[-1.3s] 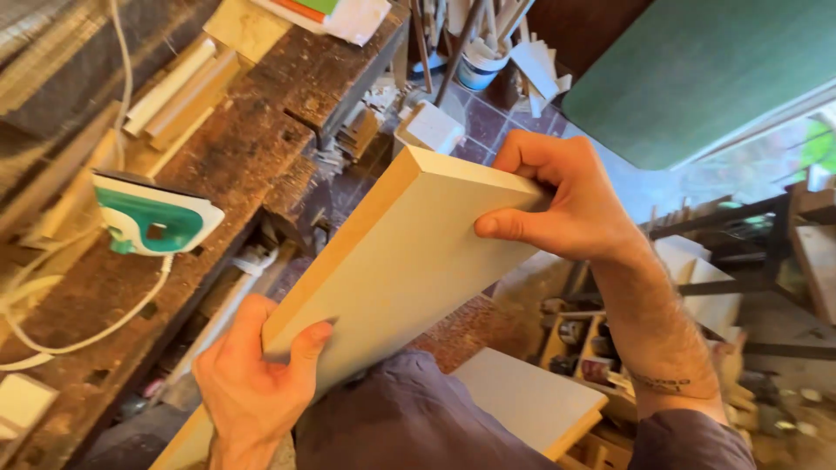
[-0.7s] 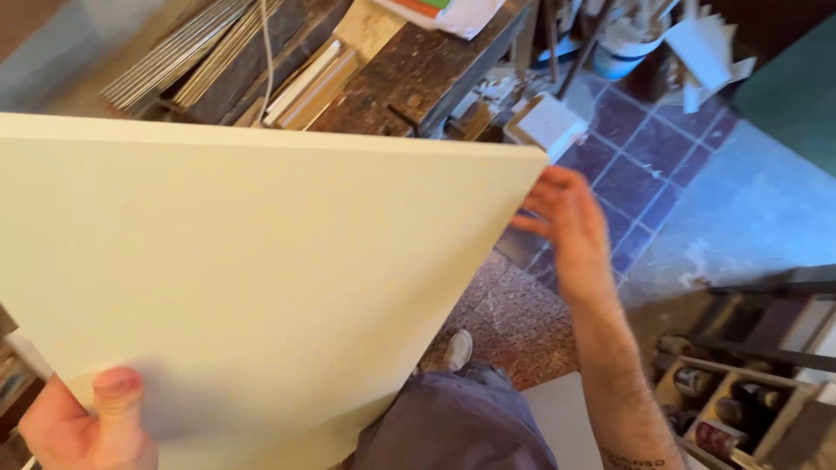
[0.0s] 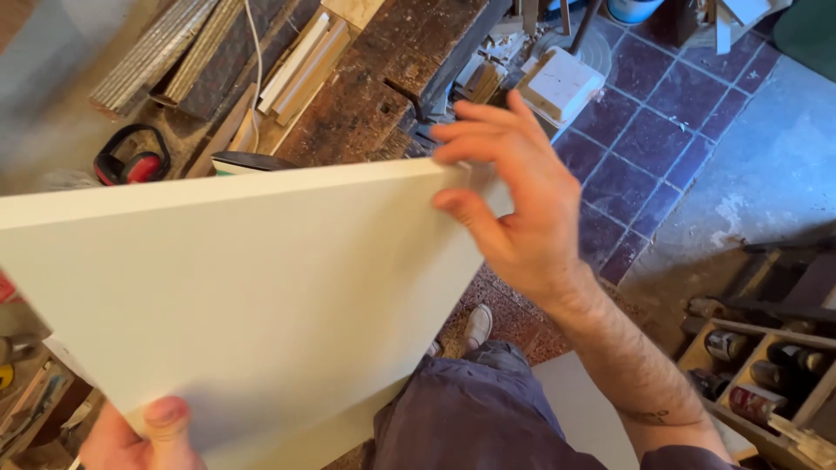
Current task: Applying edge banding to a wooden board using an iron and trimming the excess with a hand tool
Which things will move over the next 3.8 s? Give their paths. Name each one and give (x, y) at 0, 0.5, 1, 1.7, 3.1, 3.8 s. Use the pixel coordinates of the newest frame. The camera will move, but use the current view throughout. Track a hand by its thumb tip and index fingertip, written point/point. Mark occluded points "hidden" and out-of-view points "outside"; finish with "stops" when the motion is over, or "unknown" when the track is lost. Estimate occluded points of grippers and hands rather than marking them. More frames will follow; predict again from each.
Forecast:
white laminated wooden board: (268, 307) (276, 328) (346, 304) (319, 375) (331, 379) (328, 338)
left hand: (162, 393)/(183, 378) (183, 409)/(192, 365) (254, 373)/(240, 387) (331, 385)/(300, 379) (286, 448)/(261, 399) (301, 385)/(310, 371)
right hand: (440, 187)/(449, 151) (396, 204)/(399, 189) (552, 222)/(543, 217) (396, 317)/(413, 278) (388, 334)/(392, 317) (374, 325)/(386, 296)

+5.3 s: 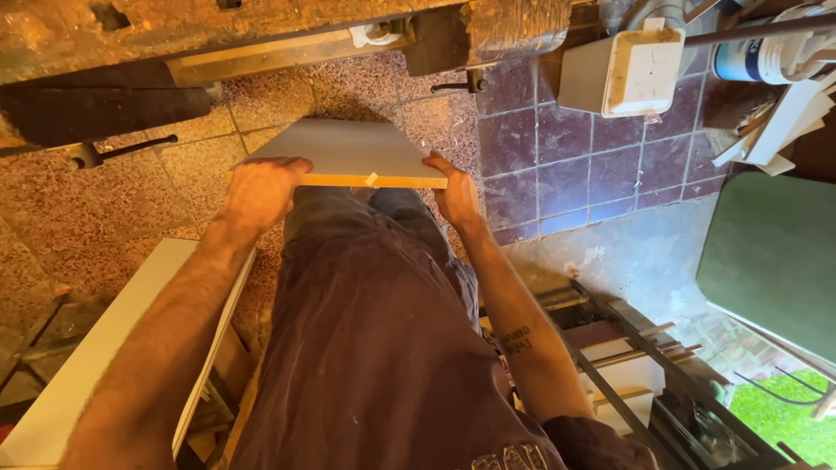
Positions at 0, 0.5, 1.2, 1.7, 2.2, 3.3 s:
white laminated wooden board: (342, 154) (322, 151) (314, 145) (303, 144) (303, 156) (327, 135)
left hand: (288, 193)/(302, 176) (291, 177)/(299, 175) (353, 192)/(369, 165) (306, 199)/(313, 163) (242, 201)/(245, 162) (243, 206)/(260, 140)
right hand: (433, 179)/(424, 161) (368, 162)/(376, 162) (410, 171)/(411, 154) (408, 171)/(407, 153) (405, 178)/(405, 161) (426, 205)/(458, 171)

